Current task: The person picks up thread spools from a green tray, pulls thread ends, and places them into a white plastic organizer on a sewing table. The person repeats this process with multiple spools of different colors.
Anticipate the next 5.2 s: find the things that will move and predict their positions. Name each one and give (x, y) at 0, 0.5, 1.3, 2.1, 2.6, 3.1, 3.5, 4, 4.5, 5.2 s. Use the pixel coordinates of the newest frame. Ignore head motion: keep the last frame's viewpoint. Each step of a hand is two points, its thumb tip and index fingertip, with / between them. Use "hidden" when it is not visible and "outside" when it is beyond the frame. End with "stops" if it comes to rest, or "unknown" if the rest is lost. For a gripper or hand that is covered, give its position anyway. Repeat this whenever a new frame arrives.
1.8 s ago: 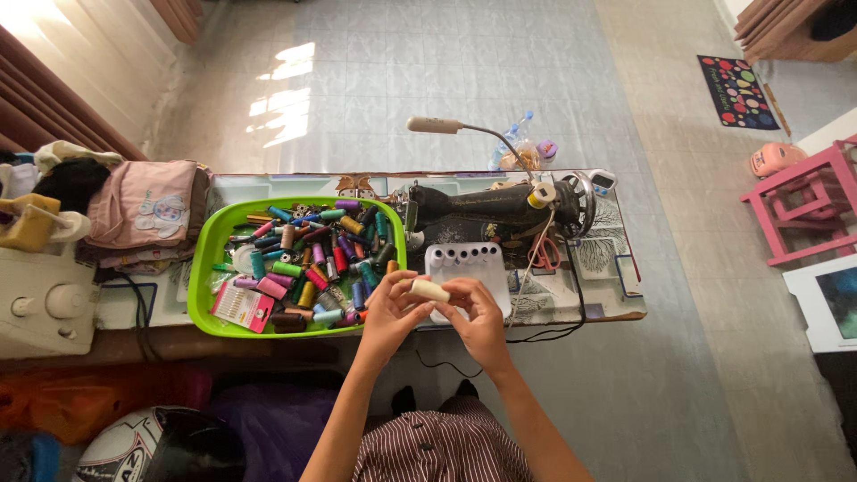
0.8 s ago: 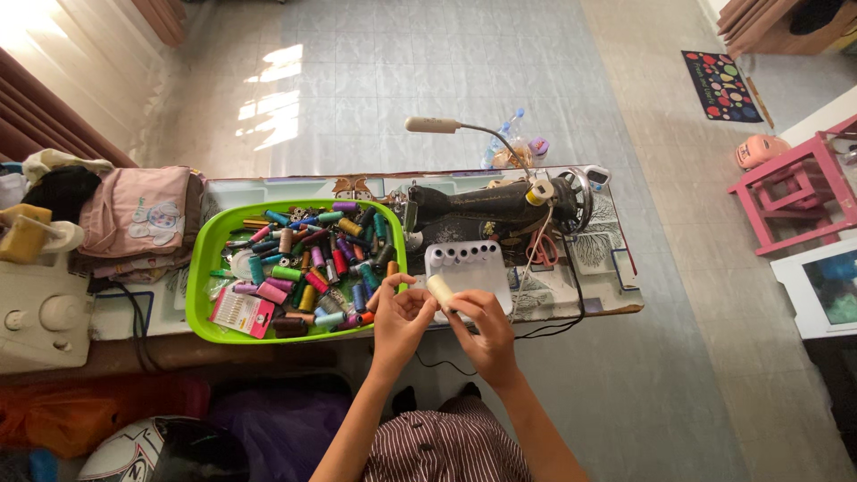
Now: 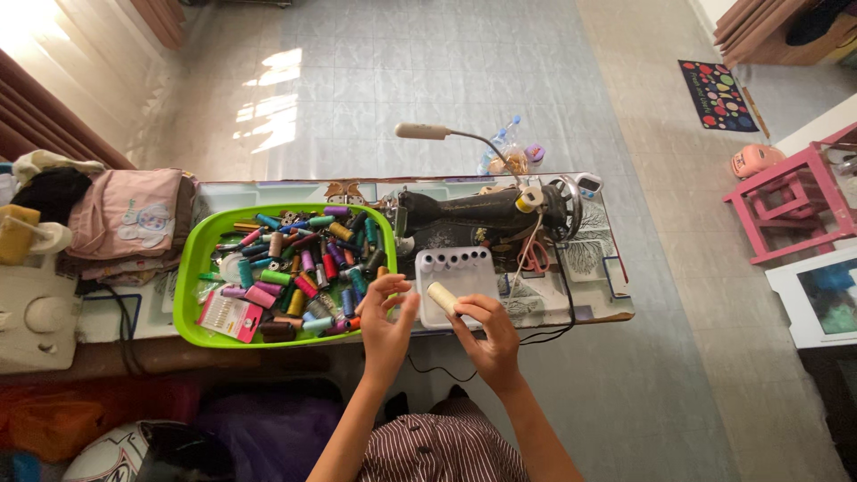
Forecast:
cream thread spool: (443, 299) (476, 291) (597, 248) (551, 242) (540, 238) (586, 227) (559, 235) (535, 250) (524, 249) (526, 264)
left hand: (415, 295)/(403, 277) (445, 286)/(442, 286) (213, 283)/(217, 289) (483, 242)/(477, 209) (448, 249)/(456, 250) (218, 243)/(210, 249) (392, 237)/(380, 202) (496, 251)/(499, 258) (509, 274)/(509, 276) (517, 284)/(513, 288)
right hand: (451, 317)/(460, 306) (484, 307)/(491, 288) (608, 259)/(609, 246) (563, 256)/(567, 234) (547, 255)/(554, 236) (593, 238)/(601, 222) (570, 248)/(573, 230) (547, 262)/(547, 248) (534, 264)/(541, 251) (540, 275)/(544, 265)

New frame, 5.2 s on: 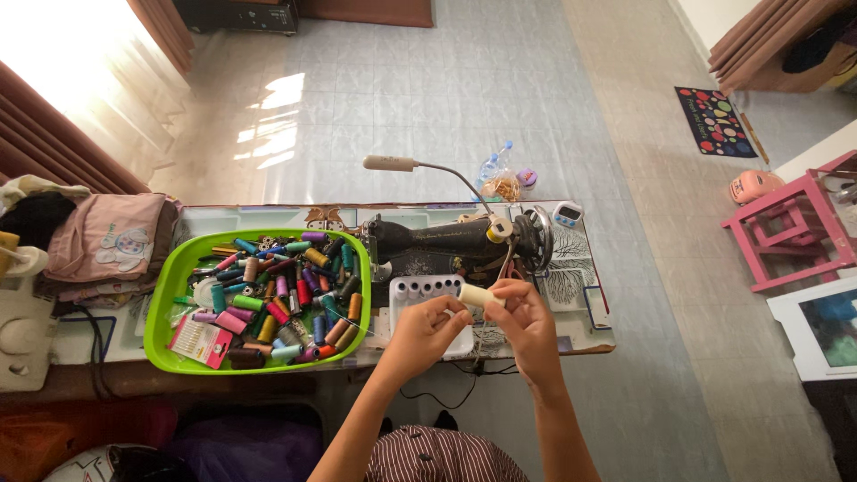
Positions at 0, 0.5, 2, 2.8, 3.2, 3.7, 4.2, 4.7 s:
cream thread spool: (478, 296) (470, 321) (468, 296) (474, 298) (470, 332) (473, 300) (474, 336) (473, 317)
right hand: (491, 307)/(495, 297) (481, 321)/(480, 310) (478, 309)/(485, 296) (487, 311)/(493, 300) (485, 330)/(484, 321) (484, 316)/(493, 304) (486, 334)/(482, 319) (476, 326)/(479, 310)

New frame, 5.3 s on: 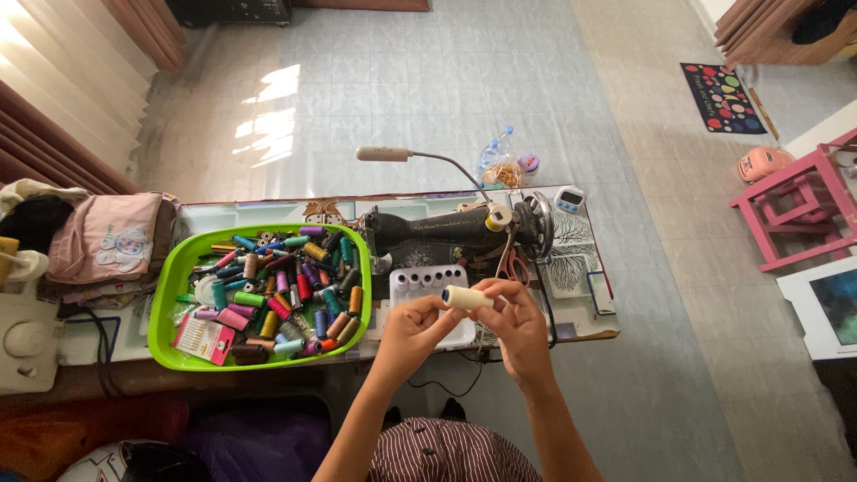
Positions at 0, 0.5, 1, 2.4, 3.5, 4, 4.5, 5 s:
cream thread spool: (466, 297) (466, 318) (451, 308) (443, 302) (442, 299) (447, 282) (455, 282) (453, 280)
left hand: (458, 311)/(462, 310) (447, 319)/(458, 317) (446, 306)/(459, 299) (446, 309)/(446, 291) (444, 310)/(443, 293) (431, 294)/(430, 274) (443, 307)/(441, 290) (452, 302)/(448, 283)
right hand: (482, 309)/(487, 295) (485, 322)/(478, 304) (462, 320)/(463, 302) (456, 304)/(454, 301) (454, 302)/(456, 291) (451, 292)/(454, 271) (451, 287)/(453, 274) (453, 284)/(455, 270)

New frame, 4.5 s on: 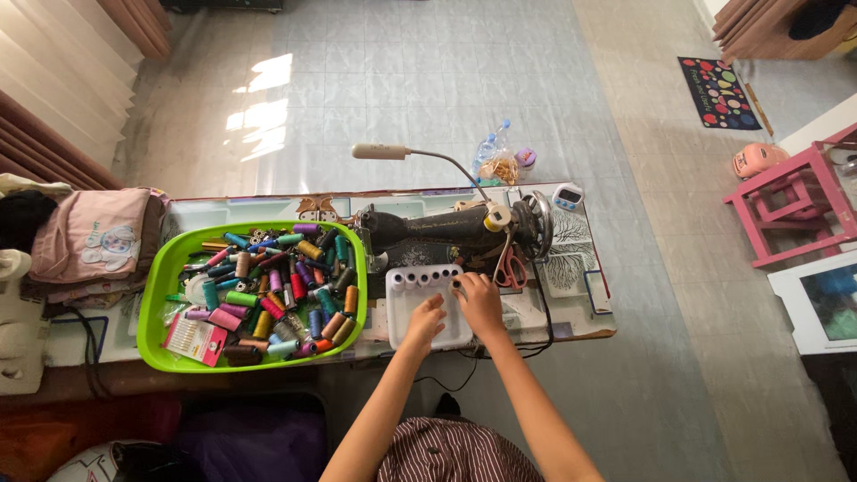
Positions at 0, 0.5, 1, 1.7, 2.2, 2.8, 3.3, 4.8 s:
left hand: (444, 310)/(441, 292) (452, 304)/(448, 285) (456, 303)/(450, 287) (441, 308)/(431, 278) (378, 328)/(372, 294) (291, 355)/(281, 331) (261, 341)/(248, 332) (239, 317)/(214, 299)
right hand: (452, 290)/(455, 277) (454, 287)/(456, 273) (458, 288)/(457, 276) (450, 291)/(455, 268) (423, 310)/(431, 279) (345, 326)/(339, 301) (324, 328)/(316, 311) (308, 321)/(299, 314)

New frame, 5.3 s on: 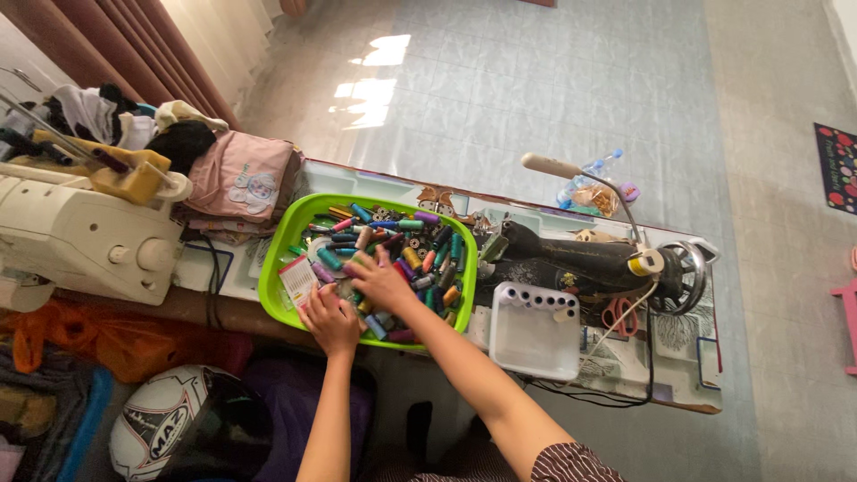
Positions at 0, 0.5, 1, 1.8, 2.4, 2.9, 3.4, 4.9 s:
pale blue-grey thread spool: hidden hidden hidden (444, 327) (518, 338) (646, 344) (731, 342) (738, 335)
bright green thread spool: (355, 268) (402, 259) (377, 269) stops
left hand: (343, 296)/(330, 282) (357, 285)/(348, 281) (357, 285)/(345, 283) (433, 336)/(432, 325) (480, 329)/(484, 331) (413, 276)/(407, 279) (337, 269)/(335, 265) (452, 313)/(446, 312)
right hand: (359, 285)/(353, 281) (406, 291)/(401, 288) (400, 310)/(395, 288) (458, 335)/(456, 315) (536, 353)/(531, 343) (659, 359)/(658, 344) (742, 357)/(744, 342) (764, 348)/(755, 341)

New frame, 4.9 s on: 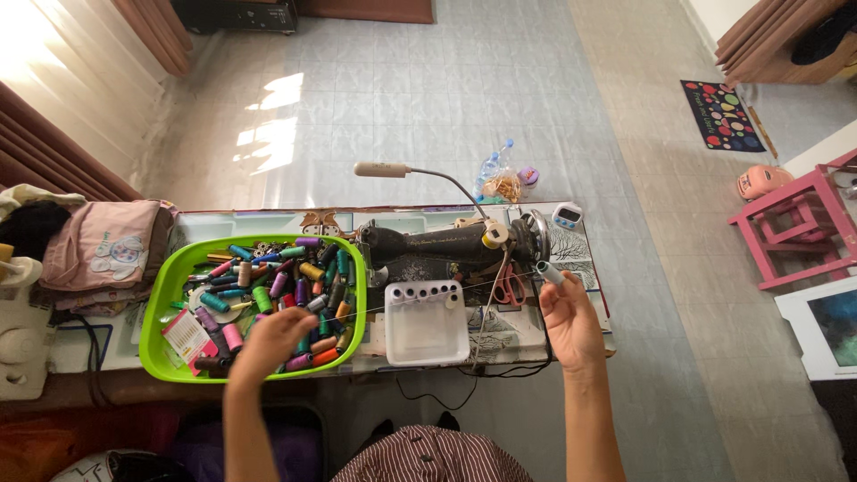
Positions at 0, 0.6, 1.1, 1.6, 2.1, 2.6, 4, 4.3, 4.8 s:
pale blue-grey thread spool: (552, 274) (470, 301) (467, 303) (468, 304) (465, 324) (464, 364) (464, 367) (473, 318) (467, 363)
left hand: (313, 321)/(314, 321) (369, 277)/(369, 259) (451, 307)/(456, 302) (451, 324)/(446, 320) (455, 338)/(456, 331) (447, 330)/(442, 325) (450, 337)/(445, 329) (455, 340)/(451, 335) (444, 331)/(438, 325)
right hand: (570, 281)/(564, 276) (488, 312)/(487, 306) (486, 315)/(485, 312) (478, 317)/(483, 307) (480, 333)/(485, 328) (479, 353)/(478, 348) (478, 359)/(476, 351) (488, 332)/(494, 329) (483, 353)/(484, 343)

